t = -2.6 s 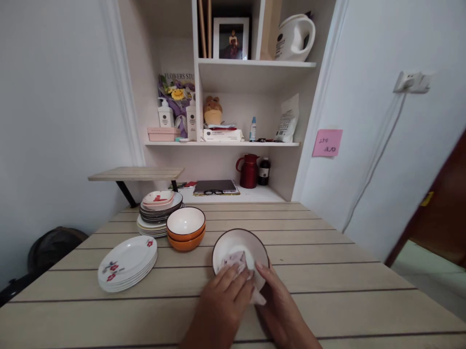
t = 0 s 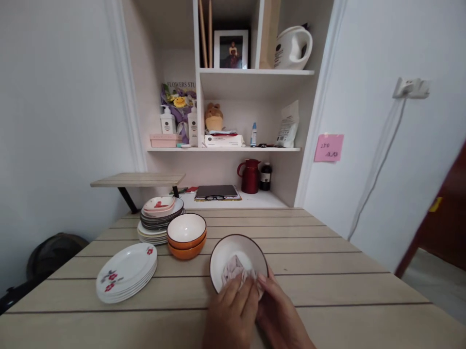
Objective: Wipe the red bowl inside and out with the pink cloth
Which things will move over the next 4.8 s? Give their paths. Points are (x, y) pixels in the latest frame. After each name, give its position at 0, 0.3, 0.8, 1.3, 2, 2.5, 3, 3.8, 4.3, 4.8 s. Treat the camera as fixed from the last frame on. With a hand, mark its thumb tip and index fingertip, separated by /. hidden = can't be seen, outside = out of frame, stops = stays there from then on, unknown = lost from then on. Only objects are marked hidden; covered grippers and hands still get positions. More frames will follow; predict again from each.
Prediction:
red bowl with white interior: (239, 268) (245, 273) (247, 275) (251, 277) (249, 276) (246, 273) (249, 275) (242, 287) (245, 277) (242, 274)
left hand: (252, 308)/(258, 288) (266, 311)/(270, 290) (245, 306)/(247, 300) (252, 312)/(256, 294) (249, 309)/(254, 301) (248, 312)/(256, 292) (262, 313)/(269, 292) (238, 302)/(238, 295) (247, 307)/(250, 292) (254, 305)/(260, 283)
right hand: (258, 274)/(255, 265) (261, 276)/(260, 277) (262, 271)/(254, 260) (264, 272)/(260, 253) (264, 269)/(255, 263) (257, 275)/(256, 267) (260, 277)/(259, 276) (251, 282)/(250, 254) (256, 277)/(257, 254) (256, 279)/(260, 251)

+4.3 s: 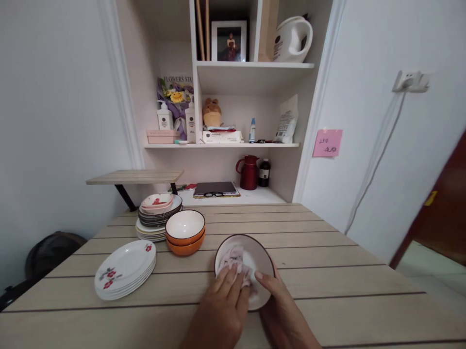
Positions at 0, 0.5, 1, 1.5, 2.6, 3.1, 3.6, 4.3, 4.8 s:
red bowl with white interior: (245, 271) (242, 269) (243, 277) (246, 268) (247, 267) (248, 269) (249, 269) (252, 268) (255, 269)
pale pink cloth: (234, 263) (239, 269) (236, 267) (243, 269) (243, 257) (243, 260) (244, 262) (244, 260) (268, 294)
left hand: (248, 301)/(250, 286) (254, 299)/(260, 277) (245, 302)/(253, 290) (262, 304)/(267, 282) (250, 282)/(251, 274) unknown
right hand: (256, 271)/(257, 249) (256, 273)/(259, 246) (258, 270)/(253, 247) (258, 274)/(258, 249) (259, 266)/(259, 245) (263, 259)/(262, 245) unknown

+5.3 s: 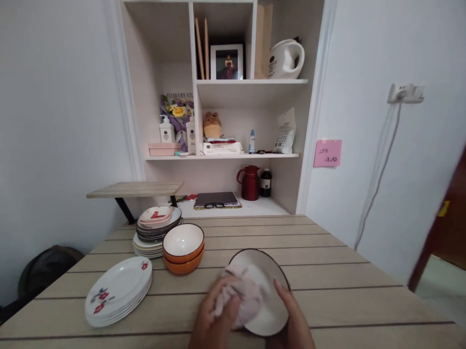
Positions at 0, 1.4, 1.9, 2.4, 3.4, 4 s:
red bowl with white interior: (259, 291) hidden (253, 293) (250, 298) (250, 296) (246, 302)
pale pink cloth: (239, 294) (267, 301) (252, 289) (245, 308) (260, 312) (249, 322)
left hand: (231, 292)/(237, 282) (262, 309)/(274, 289) (256, 308)/(263, 298) (261, 337)/(260, 328) (271, 332)/(274, 315) (251, 340)/(253, 324)

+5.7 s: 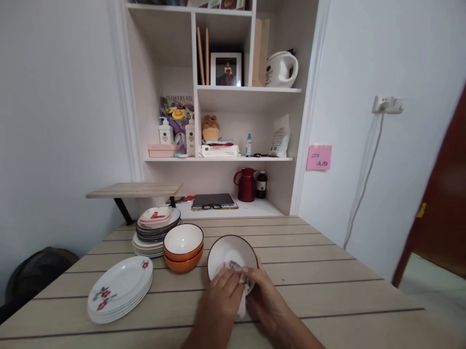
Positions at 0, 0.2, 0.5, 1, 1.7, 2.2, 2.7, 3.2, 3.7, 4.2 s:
red bowl with white interior: (232, 265) (235, 266) (239, 269) (240, 268) (239, 265) (220, 256) (224, 261) (243, 276) (243, 271) (235, 267)
pale pink cloth: (237, 279) (243, 276) (245, 285) (242, 279) (242, 276) (214, 279) (234, 277) (242, 286) stops
left hand: (238, 290)/(246, 282) (243, 289)/(253, 277) (245, 292)/(252, 288) (245, 291)/(248, 289) (243, 295)/(249, 288) (230, 278)/(227, 268) (233, 288)/(242, 275) (248, 293)/(250, 294) (246, 294)/(250, 289) (245, 292)/(255, 283)

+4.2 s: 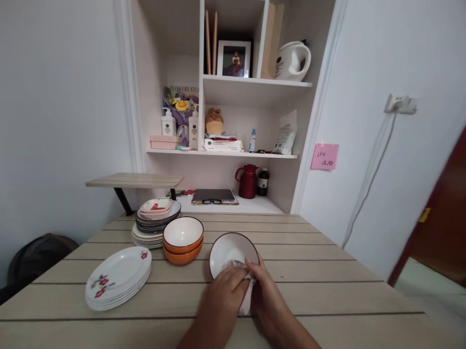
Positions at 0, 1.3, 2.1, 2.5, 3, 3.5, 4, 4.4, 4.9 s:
red bowl with white interior: (234, 262) (238, 257) (244, 269) (236, 261) (247, 277) (232, 262) (243, 277) (242, 268) (237, 267)
pale pink cloth: (242, 278) (241, 272) (242, 279) (245, 279) (244, 288) (242, 279) (239, 285) (242, 281) (248, 286)
left hand: (245, 286)/(255, 278) (244, 290)/(248, 282) (246, 292)/(250, 285) (246, 296)/(254, 286) (251, 298)/(250, 296) (241, 295)/(249, 283) (246, 294)/(249, 288) (241, 293)/(246, 289) (247, 302)/(253, 291)
right hand: (247, 260)/(249, 248) (252, 256)/(252, 243) (255, 259)/(257, 239) (251, 259)/(246, 250) (259, 260)/(254, 240) (244, 262)/(242, 249) (253, 263)/(250, 243) (252, 260)/(255, 240) (250, 263)/(244, 249)

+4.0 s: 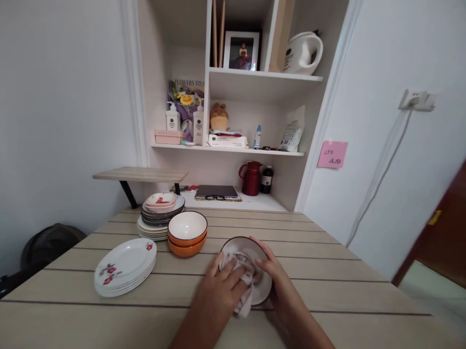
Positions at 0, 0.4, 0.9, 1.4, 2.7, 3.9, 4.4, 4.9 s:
red bowl with white interior: (245, 270) (244, 262) (239, 261) (239, 262) (235, 266) (236, 269) (231, 260) (238, 266)
pale pink cloth: (241, 278) (244, 274) (250, 279) (239, 272) (233, 274) (237, 277) (239, 274) (244, 279)
left hand: (248, 287)/(250, 281) (243, 286)/(248, 282) (249, 294)/(255, 284) (240, 283)/(246, 278) (231, 283)/(237, 282) (237, 290)/(240, 291) (235, 289)/(249, 277) (244, 295)/(256, 283)
right hand: (255, 258)/(253, 238) (255, 254)/(257, 235) (252, 257)/(247, 243) (251, 261)/(253, 236) (250, 255)/(244, 239) (249, 257)/(248, 238) (245, 259)/(245, 240) (255, 253)/(247, 241)

